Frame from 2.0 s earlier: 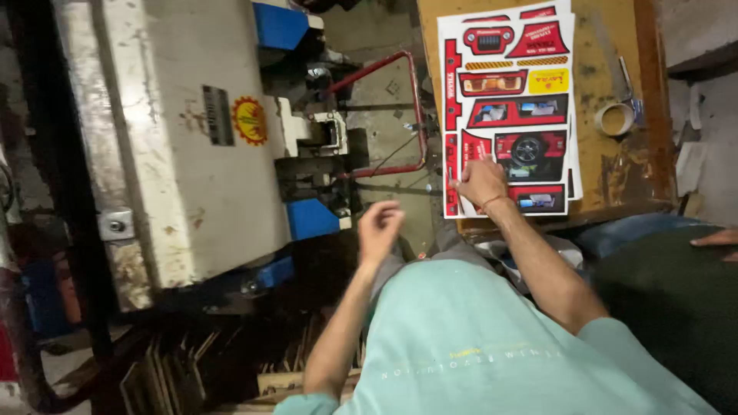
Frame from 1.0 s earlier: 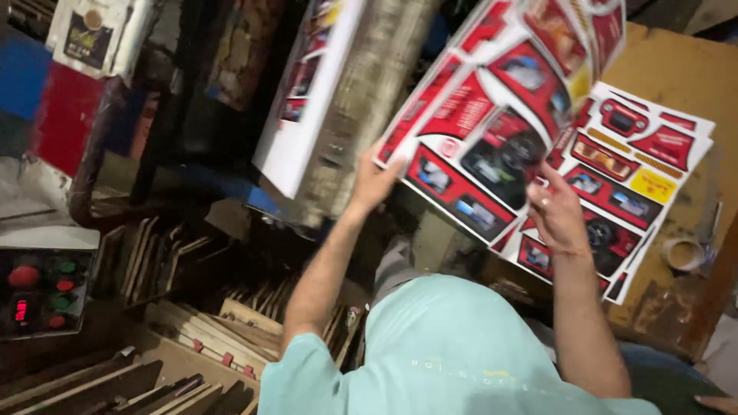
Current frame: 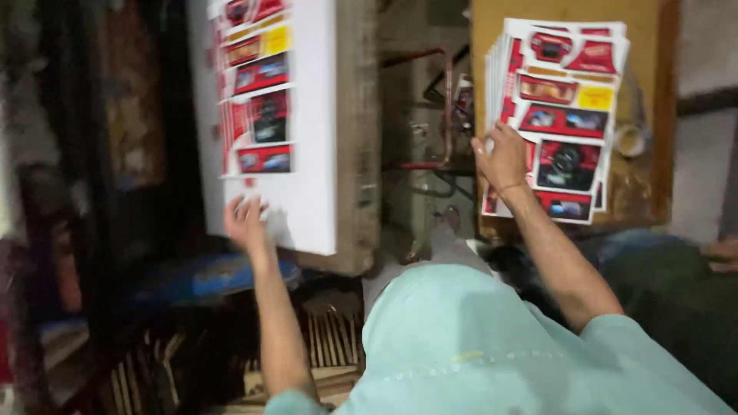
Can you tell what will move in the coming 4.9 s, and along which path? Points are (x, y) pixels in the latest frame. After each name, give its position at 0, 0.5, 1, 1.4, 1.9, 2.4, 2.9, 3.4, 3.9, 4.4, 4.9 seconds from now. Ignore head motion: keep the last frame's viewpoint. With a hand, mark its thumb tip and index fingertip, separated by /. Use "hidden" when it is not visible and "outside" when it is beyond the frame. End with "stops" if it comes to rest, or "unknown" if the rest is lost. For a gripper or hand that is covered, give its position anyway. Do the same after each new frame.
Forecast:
red car sticker sheet: (563, 121) (553, 120) (542, 121) (476, 81) (319, 88) (271, 87) (271, 87) (271, 87) (271, 87) (271, 87) hidden
red car sticker sheet: hidden hidden hidden (548, 120) (548, 120) (548, 120) (565, 120) (565, 128) (505, 89) (309, 95) (228, 114)
left hand: (255, 201)/(242, 196) (450, 208)/(446, 197) (515, 181)/(506, 171) (416, 185)/(406, 167) (288, 161)/(282, 166) (257, 189)/(245, 188) (437, 209)/(431, 201) (527, 182)/(517, 177) (422, 178)/(413, 164) (300, 158)/(292, 164) (260, 191)/(247, 189)
right hand: (473, 142)/(485, 138) (494, 186)/(503, 188) (562, 186)/(573, 169) (509, 174)/(497, 148) (376, 136)/(376, 119) (435, 134)/(440, 124) (484, 179)/(498, 177) (558, 184)/(566, 169) (511, 161)/(504, 139) (386, 134)/(385, 118) (437, 124)/(440, 113)

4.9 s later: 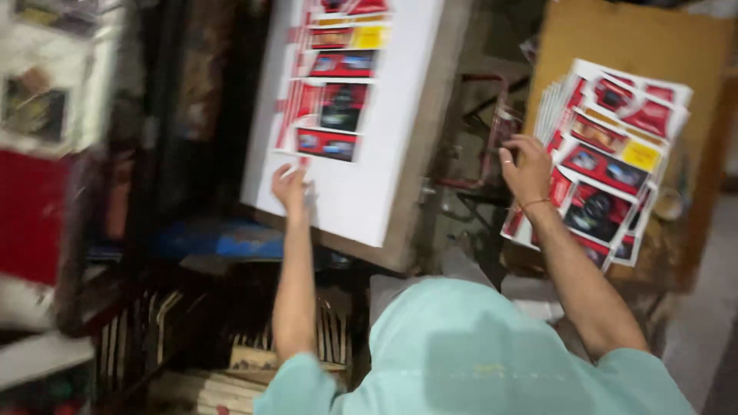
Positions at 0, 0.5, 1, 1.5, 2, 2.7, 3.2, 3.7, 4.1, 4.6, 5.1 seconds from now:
red car sticker sheet: (597, 171) (615, 178) (616, 185) (522, 115) (376, 85) (333, 69) (333, 69) (333, 69) (333, 69) (333, 69) hidden
red car sticker sheet: hidden hidden hidden (582, 170) (582, 170) (589, 173) (603, 177) (595, 171) (441, 97) (377, 75) (316, 66)
left hand: (302, 170)/(290, 165) (476, 228)/(472, 219) (572, 224)/(565, 213) (434, 185)/(427, 172) (333, 143)/(323, 146) (354, 204)/(346, 197) (539, 244)/(532, 225) (584, 217)/(583, 202) (380, 175)/(375, 167) (338, 136)/(327, 138) (329, 192)/(318, 181)
right hand: (499, 153)/(504, 144) (527, 213)/(543, 216) (593, 237)/(603, 225) (541, 195)/(536, 167) (427, 146)/(426, 128) (504, 194)/(534, 192) (536, 203)/(540, 193) (583, 234)/(575, 216) (493, 167)/(493, 143) (430, 132)/(429, 112) (539, 197)/(555, 198)

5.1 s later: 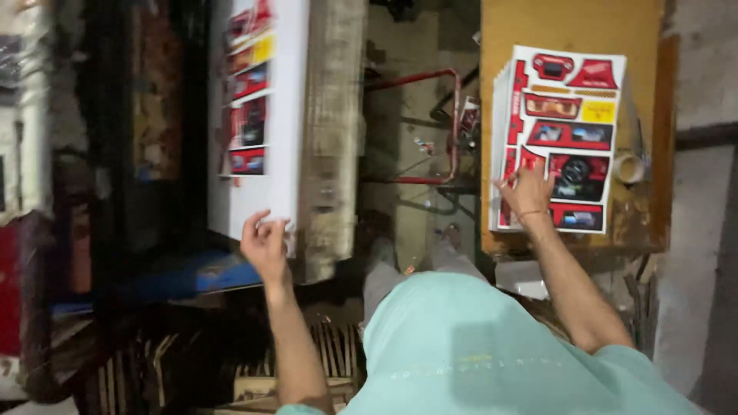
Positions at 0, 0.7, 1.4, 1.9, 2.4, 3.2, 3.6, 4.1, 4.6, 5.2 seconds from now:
red car sticker sheet: (563, 138) (548, 138) (432, 83) (324, 88) (268, 87) hidden hidden hidden hidden hidden
red car sticker sheet: hidden hidden (560, 128) (560, 128) (560, 128) (556, 133) (533, 114) (347, 75) (336, 80) hidden
left hand: (279, 220)/(267, 212) (524, 228)/(520, 221) (382, 183)/(373, 173) (299, 160)/(291, 164) (273, 200)/(260, 196) (535, 215)/(530, 203) (535, 179)/(531, 161) (312, 164)/(305, 161) (300, 160)/(294, 161) (393, 191)/(385, 183)
right hand: (496, 181)/(511, 179) (525, 204)/(525, 197) (487, 172)/(477, 153) (384, 142)/(381, 128) (489, 153)/(491, 151) (547, 193)/(543, 188) (555, 190)/(542, 176) (402, 139)/(402, 124) (405, 135)/(395, 119) (504, 195)/(517, 191)

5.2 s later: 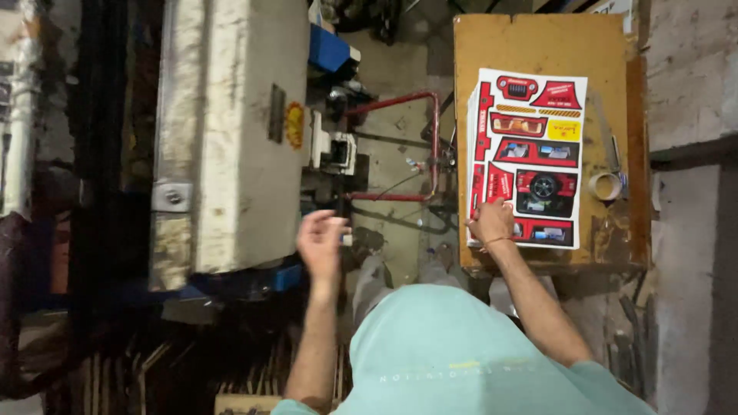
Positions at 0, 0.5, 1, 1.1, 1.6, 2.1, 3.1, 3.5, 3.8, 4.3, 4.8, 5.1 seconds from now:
red car sticker sheet: (530, 156) (518, 151) (445, 124) (392, 115) (303, 111) (229, 117) (229, 117) (229, 117) (229, 117) hidden hidden hidden
red car sticker sheet: hidden hidden (520, 142) (520, 142) (520, 142) (520, 142) (510, 140) (418, 108) (323, 94) (312, 109) (213, 105) (213, 105)
left hand: (338, 220)/(331, 212) (495, 228)/(490, 218) (416, 198)/(409, 182) (358, 201)/(350, 186) (276, 177)/(268, 180) (231, 216)/(221, 213) (497, 208)/(487, 196) (383, 196)/(375, 183) (288, 186)/(284, 184) (280, 181)/(276, 186) (280, 223)/(273, 218) (453, 234)/(451, 219)
right hand: (467, 222)/(479, 218) (518, 216)/(521, 207) (493, 202)/(482, 187) (456, 190)/(445, 172) (361, 167)/(360, 151) (411, 163)/(415, 158) (537, 204)/(546, 192) (472, 192)/(462, 176) (376, 166)/(377, 149) (364, 159)/(358, 148) (464, 216)/(480, 213) (478, 211)/(487, 213)

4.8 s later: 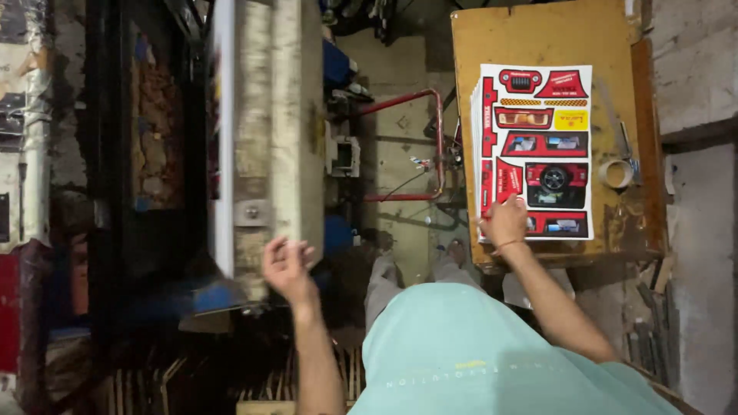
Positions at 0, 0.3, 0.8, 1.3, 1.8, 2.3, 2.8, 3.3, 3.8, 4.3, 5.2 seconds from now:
red car sticker sheet: (536, 150) (543, 157) (529, 154) (351, 173) (370, 177) (481, 147) (504, 151) (478, 148) (310, 109) (296, 109) hidden
left hand: (293, 241)/(285, 237) (464, 241)/(462, 226) (508, 210)/(500, 202) (317, 220)/(309, 209) (313, 208)/(309, 200) (435, 211)/(434, 203) (448, 217)/(444, 209) (455, 194)/(449, 183) (286, 200)/(281, 194) (277, 174)/(269, 177) outside
right hand: (474, 222)/(491, 218) (489, 216)/(498, 218) (566, 218)/(567, 204) (423, 192)/(418, 166) (396, 182)/(399, 163) (561, 174)/(578, 142) (542, 212)/(548, 197) (515, 212)/(507, 195) (390, 176)/(384, 154) (362, 154)/(362, 138) (487, 203)/(498, 202)

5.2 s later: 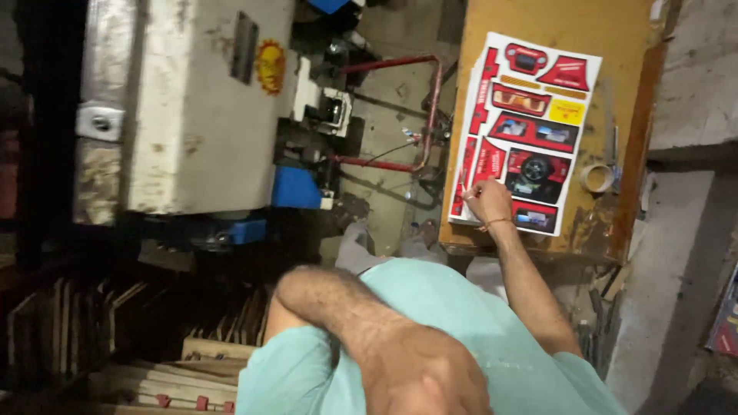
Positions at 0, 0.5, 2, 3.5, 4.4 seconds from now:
red car sticker sheet: (528, 136) (513, 127) (150, 36) (150, 36) hidden
red car sticker sheet: hidden hidden (485, 133) (354, 25) (249, 45)
left hand: outside (470, 209)/(464, 193) (210, 156)/(200, 152) (297, 135)/(293, 123) (215, 135)/(204, 136)
right hand: (463, 193)/(474, 194) (477, 187)/(472, 181) (401, 136)/(416, 127) (409, 139)/(405, 115) (374, 110)/(377, 98)

